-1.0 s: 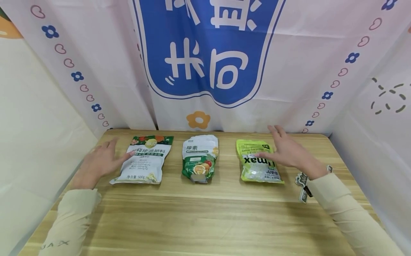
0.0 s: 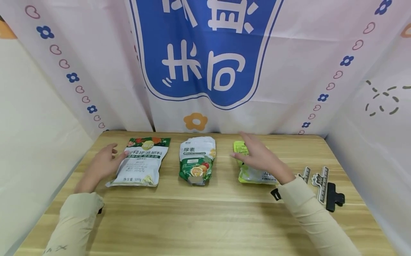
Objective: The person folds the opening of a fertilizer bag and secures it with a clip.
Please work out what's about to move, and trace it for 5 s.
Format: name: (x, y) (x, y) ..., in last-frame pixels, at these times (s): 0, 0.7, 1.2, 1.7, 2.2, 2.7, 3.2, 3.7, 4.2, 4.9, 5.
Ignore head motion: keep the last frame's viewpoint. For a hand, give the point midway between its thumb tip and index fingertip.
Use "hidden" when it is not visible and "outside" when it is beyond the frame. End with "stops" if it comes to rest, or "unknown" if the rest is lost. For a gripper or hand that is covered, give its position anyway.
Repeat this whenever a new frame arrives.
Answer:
left hand: (118, 147) (116, 149) (116, 151) (117, 153) (120, 153) (121, 153) (120, 153) (118, 154) (122, 158) stops
right hand: (229, 142) (202, 149) (185, 156) (168, 160) (157, 167) (149, 176) (145, 173) (147, 171) (145, 172) stops

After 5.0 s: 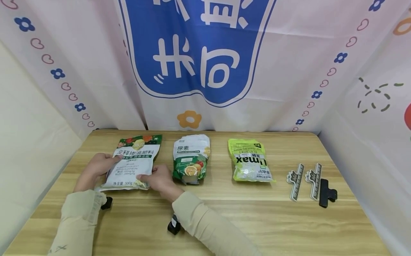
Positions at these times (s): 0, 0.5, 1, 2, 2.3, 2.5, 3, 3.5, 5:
white fertilizer bag with green floral top: (132, 163) (131, 162) (136, 161) (163, 164) (176, 168) (183, 169) (194, 170) (202, 170) (201, 176)
left hand: (114, 159) (113, 157) (115, 152) (142, 157) (154, 161) (161, 163) (171, 165) (179, 169) (180, 173)
right hand: (136, 175) (135, 175) (140, 177) (172, 183) (185, 187) (193, 189) (206, 190) (212, 188) (209, 177)

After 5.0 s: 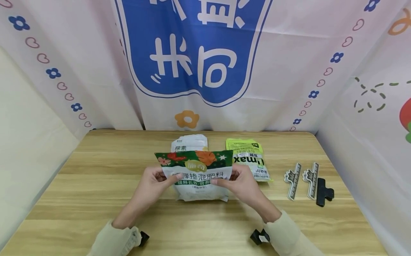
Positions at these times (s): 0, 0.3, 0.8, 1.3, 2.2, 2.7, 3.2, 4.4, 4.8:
white fertilizer bag with green floral top: (198, 176) (202, 185) (201, 192) (201, 191) (201, 186) stops
left hand: (177, 173) (180, 181) (181, 188) (188, 182) (186, 183) (186, 181) (185, 180) (181, 180) (180, 180)
right hand: (207, 177) (211, 184) (211, 191) (206, 187) (204, 183) (206, 185) (207, 183) (213, 180) (218, 182)

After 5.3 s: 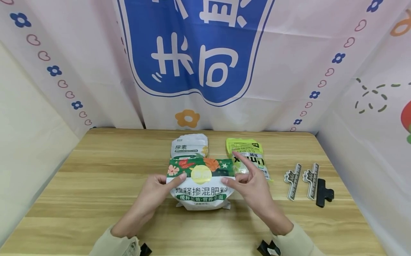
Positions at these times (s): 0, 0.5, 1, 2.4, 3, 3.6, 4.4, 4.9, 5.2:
white fertilizer bag with green floral top: (202, 185) (202, 189) (202, 191) (202, 195) stops
left hand: (179, 180) (173, 167) (181, 181) (179, 189) (184, 190) (182, 194) stops
right hand: (220, 168) (217, 180) (213, 181) (212, 190) (216, 188) (217, 189) (232, 182) (255, 172) (269, 168)

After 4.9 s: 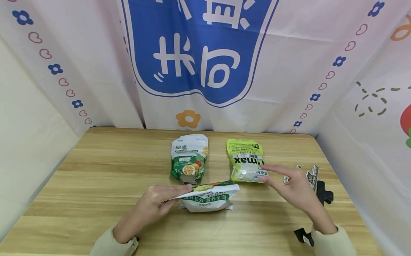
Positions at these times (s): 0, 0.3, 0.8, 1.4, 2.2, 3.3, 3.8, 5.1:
black plastic bag clip: (324, 195) (324, 195) (324, 195) (324, 195) (324, 195) (324, 195) (325, 198) (316, 173)
right hand: (256, 173) (270, 169) (278, 171) (292, 176) (314, 182) (324, 199) (324, 203) (315, 179)

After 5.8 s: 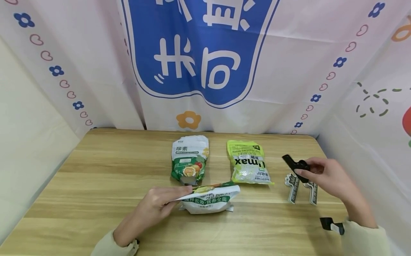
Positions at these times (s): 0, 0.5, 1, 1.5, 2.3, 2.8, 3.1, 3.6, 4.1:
black plastic bag clip: (297, 168) (283, 166) (273, 164) (255, 169) (232, 188) (224, 193) (219, 194) (215, 196) (211, 197)
right hand: (292, 171) (277, 168) (266, 165) (249, 171) (221, 190) (214, 196) (209, 196) (205, 197) (201, 198)

